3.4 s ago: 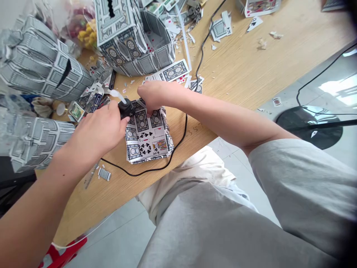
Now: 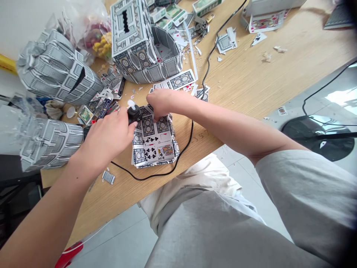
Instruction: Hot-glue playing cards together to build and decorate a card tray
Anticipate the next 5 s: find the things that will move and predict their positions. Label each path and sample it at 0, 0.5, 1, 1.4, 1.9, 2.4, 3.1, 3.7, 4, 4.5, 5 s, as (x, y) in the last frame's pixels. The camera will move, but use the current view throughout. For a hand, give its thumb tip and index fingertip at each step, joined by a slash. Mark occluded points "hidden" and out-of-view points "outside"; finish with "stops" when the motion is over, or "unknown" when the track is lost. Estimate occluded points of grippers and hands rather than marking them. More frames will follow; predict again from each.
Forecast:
black hot glue gun with orange trigger: (133, 115) (135, 129) (120, 115) (135, 122) (139, 120) (138, 119) (130, 119) (136, 118) (134, 119) (101, 123) (103, 171)
left hand: (134, 124)/(127, 118) (133, 135)/(127, 134) (127, 122)/(120, 121) (138, 125)/(134, 121) (140, 125)/(137, 122) (139, 124)/(135, 121) (134, 124)/(130, 122) (137, 124)/(133, 119) (133, 126)/(129, 119) (115, 129)/(111, 137) (101, 177)/(117, 173)

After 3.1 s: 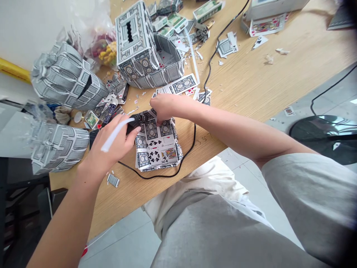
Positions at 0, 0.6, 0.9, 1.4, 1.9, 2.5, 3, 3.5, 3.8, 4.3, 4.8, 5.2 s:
black hot glue gun with orange trigger: (134, 124) (140, 122) (138, 123) (107, 128) (108, 174) (109, 182) (106, 150) (144, 123) (152, 121) (156, 119) (155, 121) (153, 125)
left hand: (138, 128)/(134, 126) (141, 128)/(137, 124) (137, 130)/(133, 123) (120, 133)/(116, 142) (107, 180)/(121, 176) (112, 185)/(124, 182) (115, 155)/(119, 172) (150, 124)/(152, 139) (155, 124)/(157, 133) (157, 123)/(158, 130) (156, 126)/(157, 134) (154, 131)/(157, 142)
right hand: (159, 124)/(154, 112) (156, 125)/(153, 114) (159, 125)/(154, 113) (159, 125)/(154, 113) (158, 126)/(154, 110) (147, 107)/(147, 98) (150, 172)/(158, 161) (176, 130)/(169, 118) (175, 137)/(166, 120) stops

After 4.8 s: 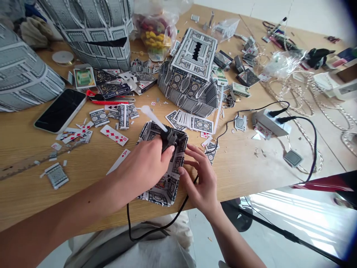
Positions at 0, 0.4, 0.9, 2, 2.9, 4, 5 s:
black hot glue gun with orange trigger: (168, 140) (164, 143) (159, 140) (163, 149) (94, 137) hidden (95, 157)
left hand: (168, 146)/(160, 153) (164, 151)/(156, 161) (163, 149)/(154, 161) (166, 156)/(158, 169) (103, 132)/(104, 151) (115, 174)/(129, 176) (164, 159)/(170, 151)
right hand: (181, 170)/(185, 152) (181, 170)/(185, 152) (181, 170)/(184, 152) (181, 170)/(184, 152) (135, 180)/(148, 169) (176, 129)/(173, 122) (172, 127)/(167, 128)

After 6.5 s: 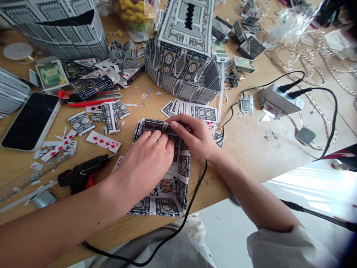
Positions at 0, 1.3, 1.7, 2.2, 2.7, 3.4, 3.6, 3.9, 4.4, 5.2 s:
left hand: (162, 150)/(167, 145) (159, 146)/(163, 148) (158, 147)/(165, 143) (161, 158)/(165, 156) (161, 157)/(168, 146) (162, 158)/(168, 149) (164, 159)/(168, 151) (164, 160)/(168, 150) (152, 169)/(162, 155) (145, 168)/(164, 155)
right hand: (170, 124)/(165, 126) (171, 124)/(165, 127) (171, 124)/(165, 126) (170, 124)/(165, 126) (170, 124)/(164, 126) (170, 123)/(166, 128) (170, 123)/(165, 127) (170, 123)/(165, 127) (172, 123)/(166, 128) (174, 142)/(160, 120)

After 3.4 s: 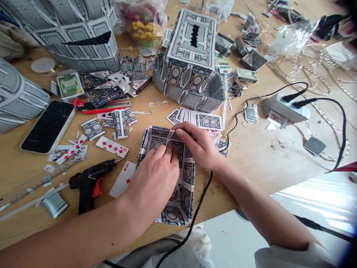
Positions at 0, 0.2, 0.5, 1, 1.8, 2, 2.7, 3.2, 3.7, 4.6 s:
left hand: (168, 164)/(173, 155) (169, 165)/(173, 157) (169, 166)/(173, 156) (158, 174)/(168, 162) (151, 173)/(169, 161) (150, 172)/(167, 162) (150, 172)/(164, 170) (160, 168)/(165, 172) (162, 169)/(165, 172) (161, 177)/(163, 176)
right hand: (177, 131)/(172, 135) (176, 131)/(171, 134) (177, 130)/(172, 134) (179, 131)/(173, 135) (180, 149)/(167, 127) (178, 148)/(167, 133) (172, 153)/(164, 132) (176, 147)/(171, 136) (175, 146)/(170, 135) (172, 150)/(170, 133)

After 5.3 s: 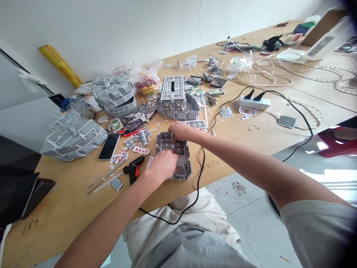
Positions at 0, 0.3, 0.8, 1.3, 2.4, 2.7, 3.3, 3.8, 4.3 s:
black hot glue gun with orange trigger: (133, 167) (133, 167) (133, 167) (133, 167) (124, 160) (133, 157) (164, 139) stops
left hand: (172, 163)/(174, 162) (174, 163)/(174, 161) (170, 161)/(173, 161) (166, 154)/(173, 152) (131, 173)/(130, 175) (141, 166)/(135, 163) (171, 143)/(167, 141) stops
right hand: (173, 144)/(171, 136) (174, 144)/(171, 135) (173, 143)/(172, 136) (173, 146)/(172, 135) (169, 142)/(170, 123) (177, 118)/(176, 124) (178, 124)/(173, 127) (176, 126)/(173, 129) (177, 127)/(175, 130)

